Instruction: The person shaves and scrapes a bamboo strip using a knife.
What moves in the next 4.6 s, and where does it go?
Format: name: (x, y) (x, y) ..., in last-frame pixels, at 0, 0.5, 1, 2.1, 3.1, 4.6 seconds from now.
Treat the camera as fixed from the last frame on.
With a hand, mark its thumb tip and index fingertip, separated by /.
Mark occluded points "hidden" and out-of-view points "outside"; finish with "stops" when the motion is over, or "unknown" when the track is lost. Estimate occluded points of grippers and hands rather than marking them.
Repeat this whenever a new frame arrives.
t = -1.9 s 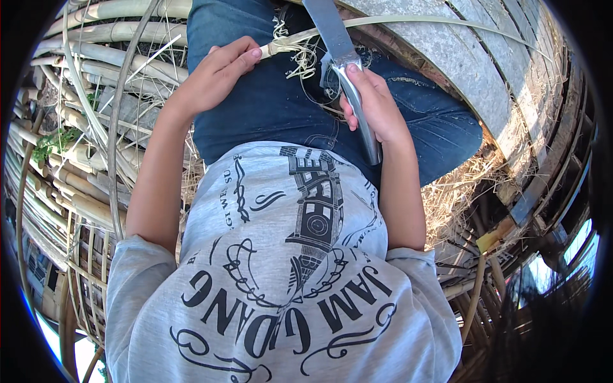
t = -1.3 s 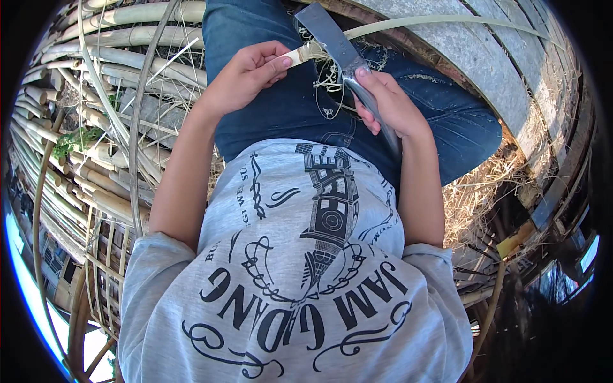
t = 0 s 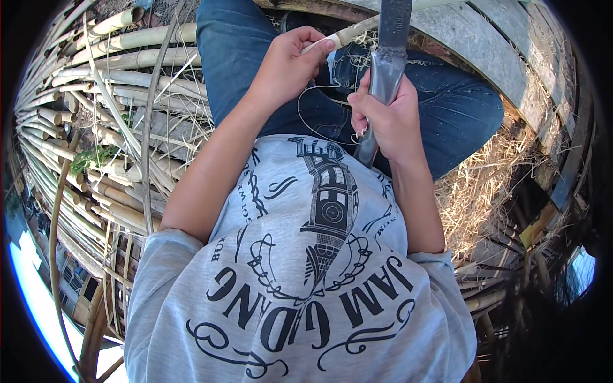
steel knife with metal handle: (389, 57) (556, 141) (381, 91) (473, 88) (468, 69) (421, 105)
long thin bamboo strip: (421, 3) (369, 1) (402, 13) (419, 33) (411, 38) (437, 49)
left hand: (334, 42)/(334, 50) (308, 53)/(291, 74) (323, 89)/(308, 99) (342, 92)/(331, 96) (328, 97)/(315, 104) (348, 106)/(331, 127)
right hand: (351, 92)/(363, 78) (537, 118)/(547, 119) (384, 114)/(397, 95) (455, 101)/(470, 86) (462, 88)/(473, 79) (423, 122)/(434, 97)

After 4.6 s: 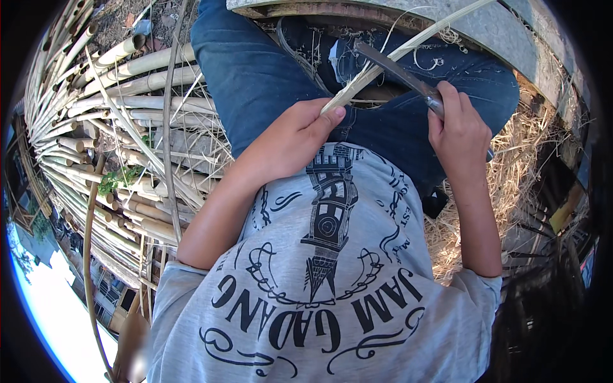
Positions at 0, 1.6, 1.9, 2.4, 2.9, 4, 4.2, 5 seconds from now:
steel knife with metal handle: (428, 94) (390, 102) (412, 83) (392, 89) (431, 65) (419, 81) (405, 79) (433, 81)
long thin bamboo strip: (431, 31) (418, 33) (418, 33) (424, 36) (434, 42) (433, 34) (441, 35) (429, 30)
left hand: (346, 107)/(334, 130) (334, 106)/(324, 113) (325, 104)/(315, 104) (339, 97)/(329, 93) (344, 108)/(334, 105) (356, 96)/(345, 93) (353, 96)/(344, 91) (353, 99)/(342, 97)
right hand: (434, 111)/(439, 83) (405, 113)/(424, 97) (420, 97)/(439, 93) (396, 102)/(414, 91) (433, 80)/(449, 79) (421, 94)/(436, 85) (417, 95)/(432, 87) (429, 94)/(443, 87)

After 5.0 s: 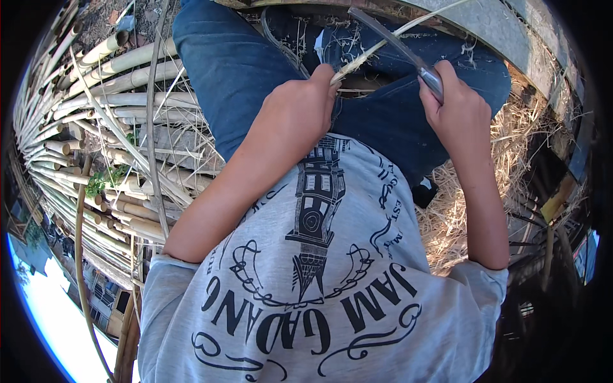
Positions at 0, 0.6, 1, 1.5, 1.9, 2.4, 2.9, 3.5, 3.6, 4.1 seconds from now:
steel knife with metal handle: (424, 71) (439, 60) (424, 61) (423, 81) (471, 101) (475, 74) (464, 61) (420, 89) (439, 81) (417, 42)
long thin bamboo strip: (421, 19) (436, 19) (445, 20) (446, 17) (437, 17) (446, 34) (444, 37) (391, 19) (388, 20) (366, 25)
left hand: (341, 87)/(330, 86) (338, 85)/(330, 83) (338, 88)/(330, 82) (327, 87)/(326, 81) (327, 83)/(326, 77) (329, 94)/(325, 90) (331, 96)/(326, 90) (304, 83)/(286, 87) (298, 88)/(280, 94) (275, 91)/(262, 104)
right hand: (420, 83)/(434, 76) (429, 79)/(445, 70) (424, 89)/(440, 78) (425, 96)/(440, 91) (454, 114)/(465, 106) (462, 90)/(474, 91) (454, 75)/(463, 82) (406, 104)/(417, 104) (420, 91)/(429, 99) (409, 50)/(404, 65)

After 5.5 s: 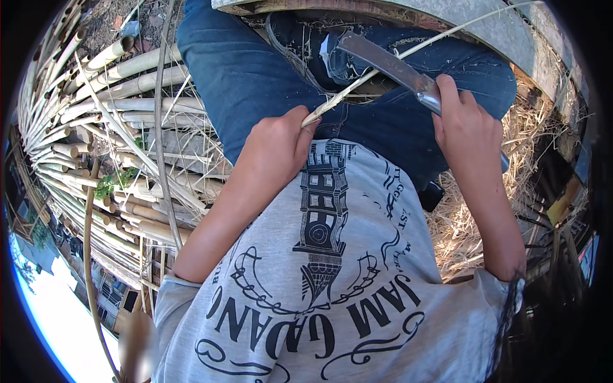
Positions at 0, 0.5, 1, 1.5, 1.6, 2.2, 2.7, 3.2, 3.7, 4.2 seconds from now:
steel knife with metal handle: (425, 92) (435, 88) (437, 88) (424, 83) (402, 98) (554, 87) (407, 69) (465, 58) (499, 40) (466, 39)
long thin bamboo strip: (417, 48) (408, 39) (405, 43) (399, 40) (405, 44) (393, 43) (394, 30) (402, 32) (404, 26) (391, 29)
left hand: (313, 119)/(299, 128) (310, 117)/(298, 127) (307, 117)/(296, 127) (308, 116)/(297, 127) (310, 117)/(299, 126) (291, 125)/(282, 133) (282, 133)/(274, 141) (275, 136)/(264, 150) (236, 149)/(230, 158) (213, 151)/(210, 158)
right hand: (444, 112)/(445, 83) (442, 110)/(448, 84) (439, 103)/(452, 82) (431, 106)/(439, 84) (418, 113)/(420, 88) (538, 96)/(544, 104) (428, 81)/(440, 81) (460, 69)/(469, 72) (499, 59)/(506, 64) (465, 52)/(477, 62)

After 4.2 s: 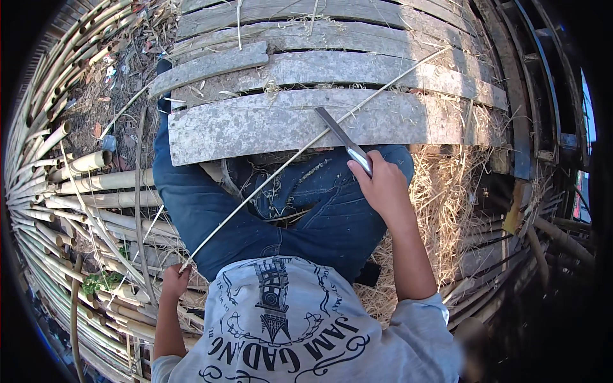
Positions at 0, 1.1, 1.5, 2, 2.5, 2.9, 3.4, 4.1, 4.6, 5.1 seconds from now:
steel knife with metal handle: (352, 149) (346, 139) (307, 167) (356, 134) (340, 147) (320, 159) (335, 148) (357, 134) (323, 150) (339, 148)
long thin bamboo strip: (311, 144) (305, 138) (310, 134) (307, 138) (307, 133) (305, 136) (306, 135) (301, 136) (295, 144) (300, 142)
left hand: (188, 267)/(185, 273) (185, 243)/(185, 245) (187, 240)/(186, 246) (188, 239)/(188, 245) (187, 243)/(185, 245) (187, 242)/(184, 243) (189, 241)/(187, 241) (191, 238)/(189, 239) (192, 236)/(190, 243) (197, 233)/(193, 240)
right hand: (351, 163)/(367, 162) (346, 144)/(344, 152) (308, 173)/(309, 181) (353, 137)/(350, 148) (336, 151)/(330, 159) (321, 162)/(323, 172) (331, 152)/(332, 161) (348, 139)/(347, 147) (319, 157)/(323, 165) (326, 156)/(326, 161)

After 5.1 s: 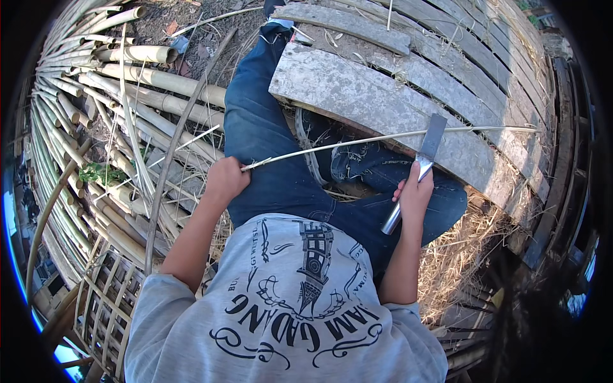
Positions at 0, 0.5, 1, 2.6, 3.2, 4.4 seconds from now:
steel knife with metal handle: (424, 161) (427, 157) (383, 153) (446, 159) (415, 155) (398, 157)
left hand: (245, 168)/(236, 173) (246, 168)/(238, 171) (247, 165)/(241, 168) (277, 149)/(267, 158) (275, 148)/(264, 158) (279, 146)/(269, 154)
right hand: (412, 162)/(406, 166) (416, 157)/(410, 164) (376, 158)/(376, 166) (438, 156)/(431, 169) (408, 157)/(405, 168) (389, 159)/(387, 167)

